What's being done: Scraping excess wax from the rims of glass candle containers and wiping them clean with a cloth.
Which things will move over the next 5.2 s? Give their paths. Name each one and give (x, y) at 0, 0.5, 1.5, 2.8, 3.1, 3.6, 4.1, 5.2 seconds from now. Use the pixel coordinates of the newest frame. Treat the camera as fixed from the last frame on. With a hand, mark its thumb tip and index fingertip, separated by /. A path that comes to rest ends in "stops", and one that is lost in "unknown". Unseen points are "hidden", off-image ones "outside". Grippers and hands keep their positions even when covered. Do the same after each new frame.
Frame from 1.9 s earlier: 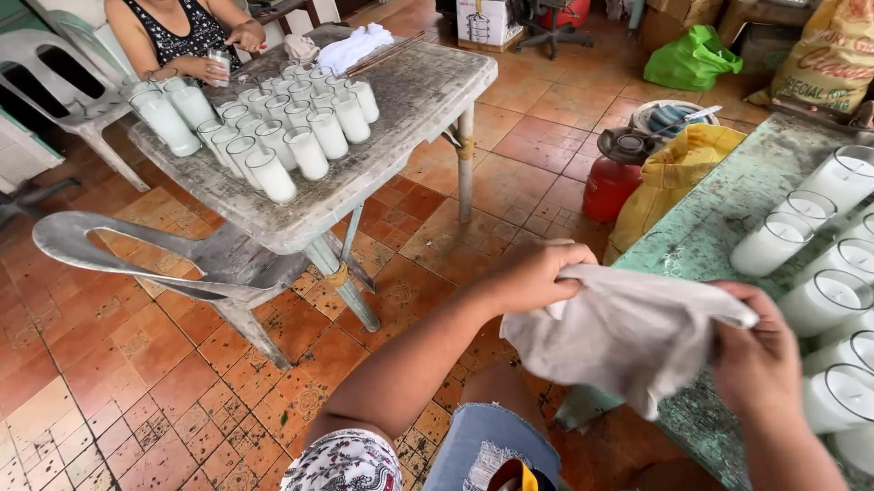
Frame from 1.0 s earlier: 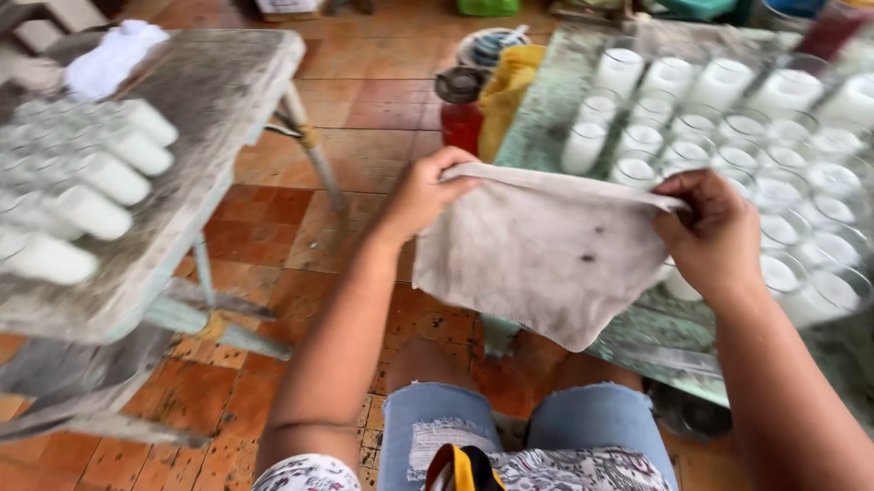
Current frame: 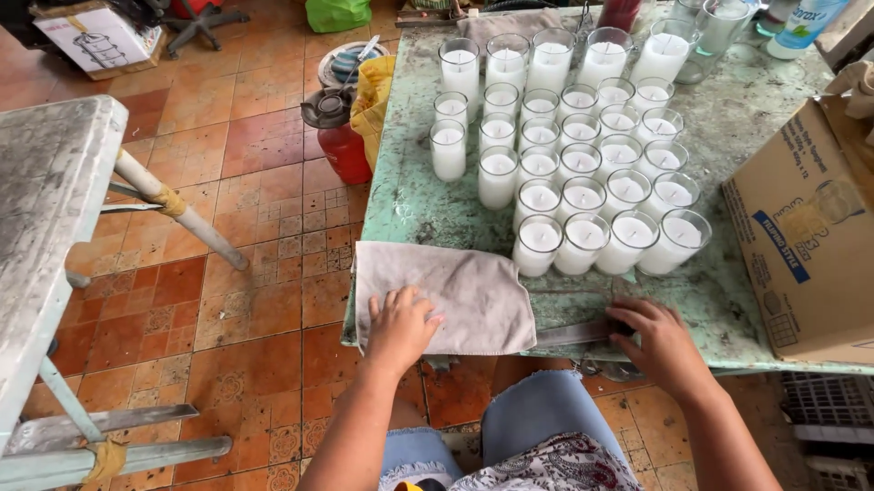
grey cloth rag: (444, 296) (425, 304) stops
black-handled knife: (584, 331) (640, 333) (510, 356) (374, 317) (363, 315) (339, 294) (301, 304) (331, 328)
white candle in glass: (497, 177) (497, 177) (500, 173) (455, 292) (450, 286) stops
left hand: (441, 319)/(432, 311) (485, 322)/(486, 318) (516, 193)/(472, 143) (366, 352)/(374, 317) (337, 332)/(351, 312) (313, 295)/(291, 270) (333, 291)/(318, 283) (347, 311)/(346, 303)
right hand: (612, 338)/(608, 313) (662, 353)/(662, 350) (484, 366)/(489, 352) (441, 319)/(461, 268) (446, 314)/(458, 255) (438, 312)/(461, 260) (441, 315)/(463, 258) (426, 320)/(444, 268)

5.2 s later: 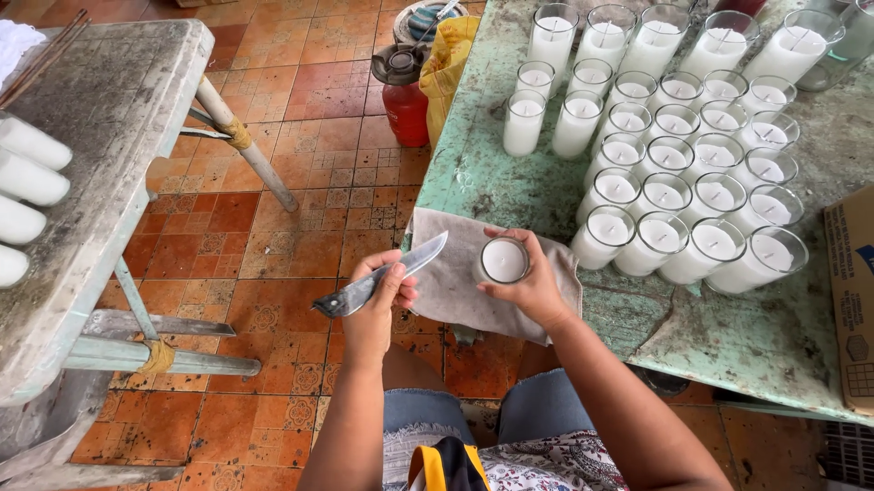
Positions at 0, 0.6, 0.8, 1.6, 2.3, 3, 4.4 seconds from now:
black-handled knife: (380, 278) (437, 291) (437, 289) (444, 298) (451, 297) stops
left hand: (399, 265)/(398, 257) (450, 277)/(459, 261) (449, 275)/(458, 260) (455, 283)/(467, 263) (459, 281)/(472, 264) (467, 283)/(480, 265) (467, 282)/(486, 275)
right hand: (472, 290)/(499, 241) (465, 280)/(503, 237) (464, 277)/(504, 238) (463, 273)/(503, 242) (463, 277)/(502, 240) (465, 281)/(499, 237) (473, 304)/(482, 243)

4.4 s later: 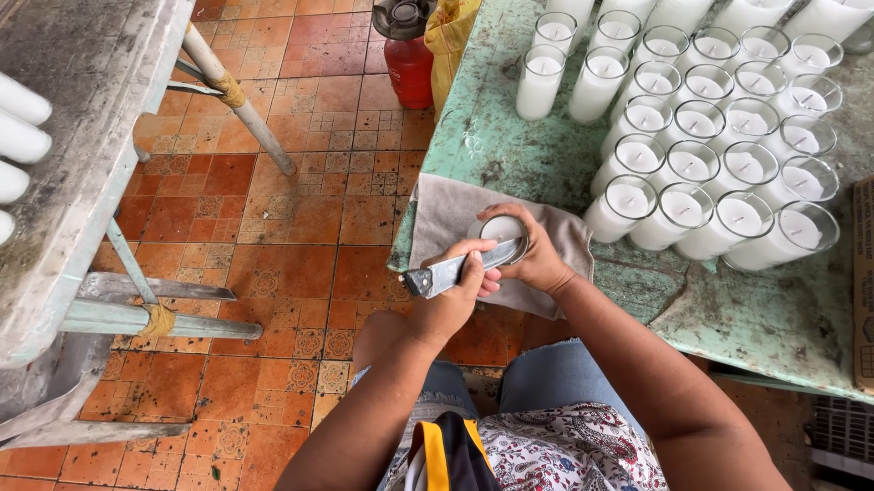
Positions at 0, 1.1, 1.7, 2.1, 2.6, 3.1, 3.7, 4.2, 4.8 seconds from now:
black-handled knife: (462, 267) (403, 275) (399, 306) (416, 308) (420, 310) (417, 308) (411, 324) (417, 311) (419, 319)
white candle in glass: (503, 239) (490, 221) (481, 264) (481, 261) (477, 261) (481, 261) (481, 264) (484, 262) (490, 268)
left hand: (475, 253)/(494, 247) (425, 267)/(423, 251) (423, 292)/(427, 285) (432, 299)/(439, 291) (435, 298)/(441, 295) (432, 298)/(440, 298) stops
right hand: (479, 276)/(490, 213) (468, 248)/(497, 198) (514, 271)/(465, 258) (514, 270)/(463, 254) (513, 270)/(462, 255) (513, 272)/(463, 255) (515, 272)/(463, 256) (517, 273)/(467, 258) (517, 283)/(467, 259)

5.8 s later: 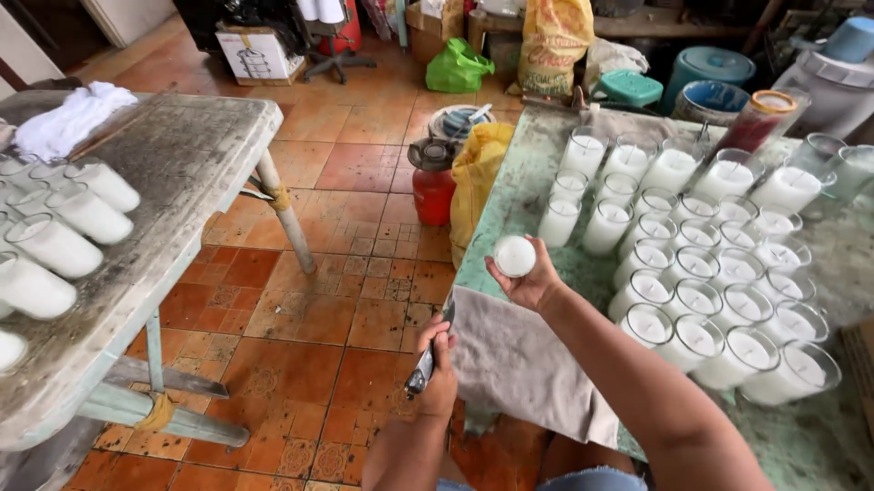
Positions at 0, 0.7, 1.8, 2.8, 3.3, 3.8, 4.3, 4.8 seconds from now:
black-handled knife: (432, 351) (401, 343) (402, 374) (394, 354) (432, 349) (415, 352) (427, 352) (468, 373)
white candle in glass: (513, 256) (517, 334) (517, 342) stops
left hand: (441, 337)/(448, 329) (403, 330)/(406, 323) (423, 330)/(424, 343) (411, 338)/(417, 332) (456, 348)/(454, 326) (422, 337)/(429, 326) (416, 336)/(441, 331) (485, 362)/(491, 344)
right hand: (525, 233)/(499, 249) (488, 356)/(524, 307) (488, 367)/(523, 316) (498, 371)/(515, 318) (503, 372)/(519, 318) (495, 376)/(520, 310) (496, 370)/(529, 322) (487, 359)/(526, 323)

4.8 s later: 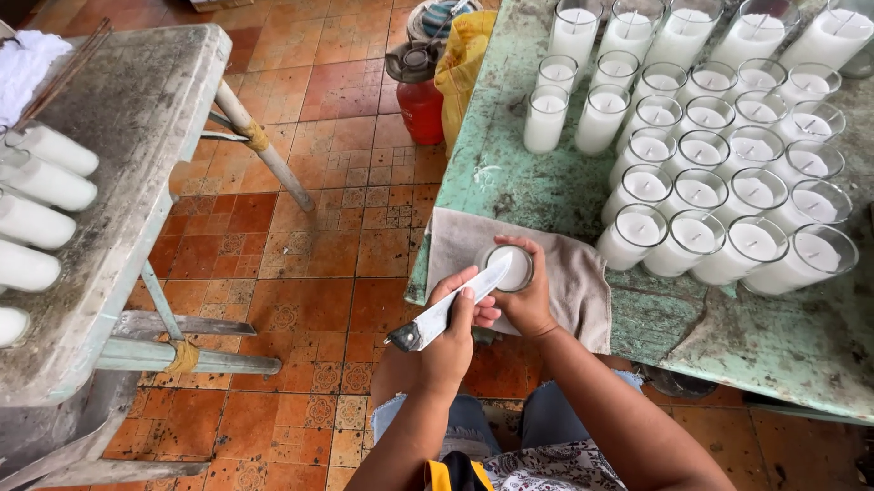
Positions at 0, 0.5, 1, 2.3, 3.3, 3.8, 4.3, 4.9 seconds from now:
black-handled knife: (448, 303) (403, 294) (425, 293) (456, 309) (460, 310) (430, 297) (399, 263) (461, 162)
white candle in glass: (507, 269) (491, 255) (491, 253) (504, 277) (501, 274) (496, 267) (488, 259) (488, 259)
left hand: (464, 291)/(471, 271) (420, 279)/(408, 272) (442, 273)/(451, 255) (469, 290)/(483, 271) (477, 289)/(493, 274) (447, 278)/(469, 266) (420, 248)/(427, 228) (480, 163)/(484, 153)
right hand: (473, 285)/(512, 243) (470, 283)/(499, 234) (467, 273)/(496, 224) (472, 301)/(507, 250) (475, 291)/(503, 246) (469, 293)/(492, 238) (493, 260)/(517, 202) (506, 182)/(492, 160)

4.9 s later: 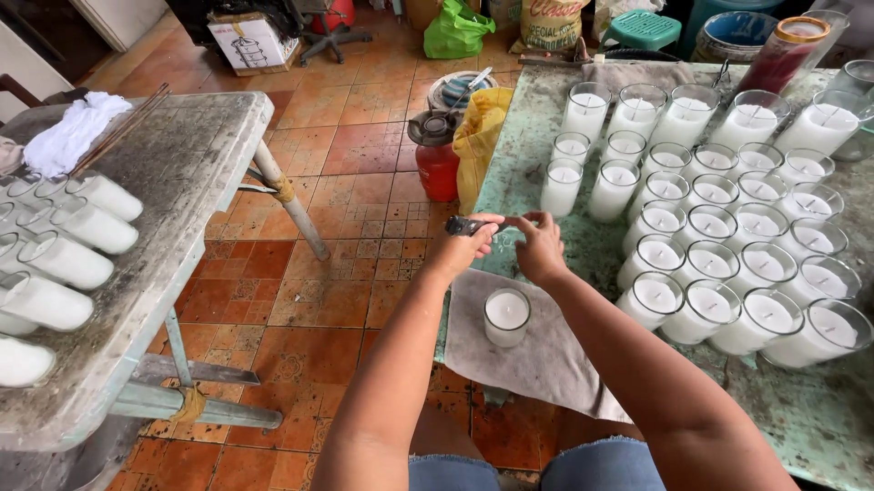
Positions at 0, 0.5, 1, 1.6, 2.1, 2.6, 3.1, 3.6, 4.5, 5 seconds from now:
black-handled knife: (478, 225) (414, 290) (353, 356) (408, 344) (472, 345) (476, 346) (482, 348) (485, 351) (418, 324) (434, 328)
white candle in glass: (507, 316) (507, 316) (508, 317) (512, 316) (522, 327) (522, 326) (521, 326) (520, 325) (503, 314) (504, 315)
left hand: (495, 227)/(499, 218) (443, 276)/(446, 267) (369, 335)/(367, 323) (430, 326)/(436, 309) (492, 330)/(505, 315) (493, 327)/(502, 308) (498, 329)/(512, 315) (504, 333)/(520, 321) (457, 304)/(455, 280) (470, 321)/(470, 305)
right hand: (517, 244)/(505, 223) (546, 296)/(536, 255) (495, 348)/(514, 283) (495, 346)/(515, 294) (491, 344)/(520, 296) (491, 342)/(522, 299) (493, 342)/(523, 298) (496, 336)/(520, 298) (497, 342)/(501, 285) (537, 291)/(525, 273)

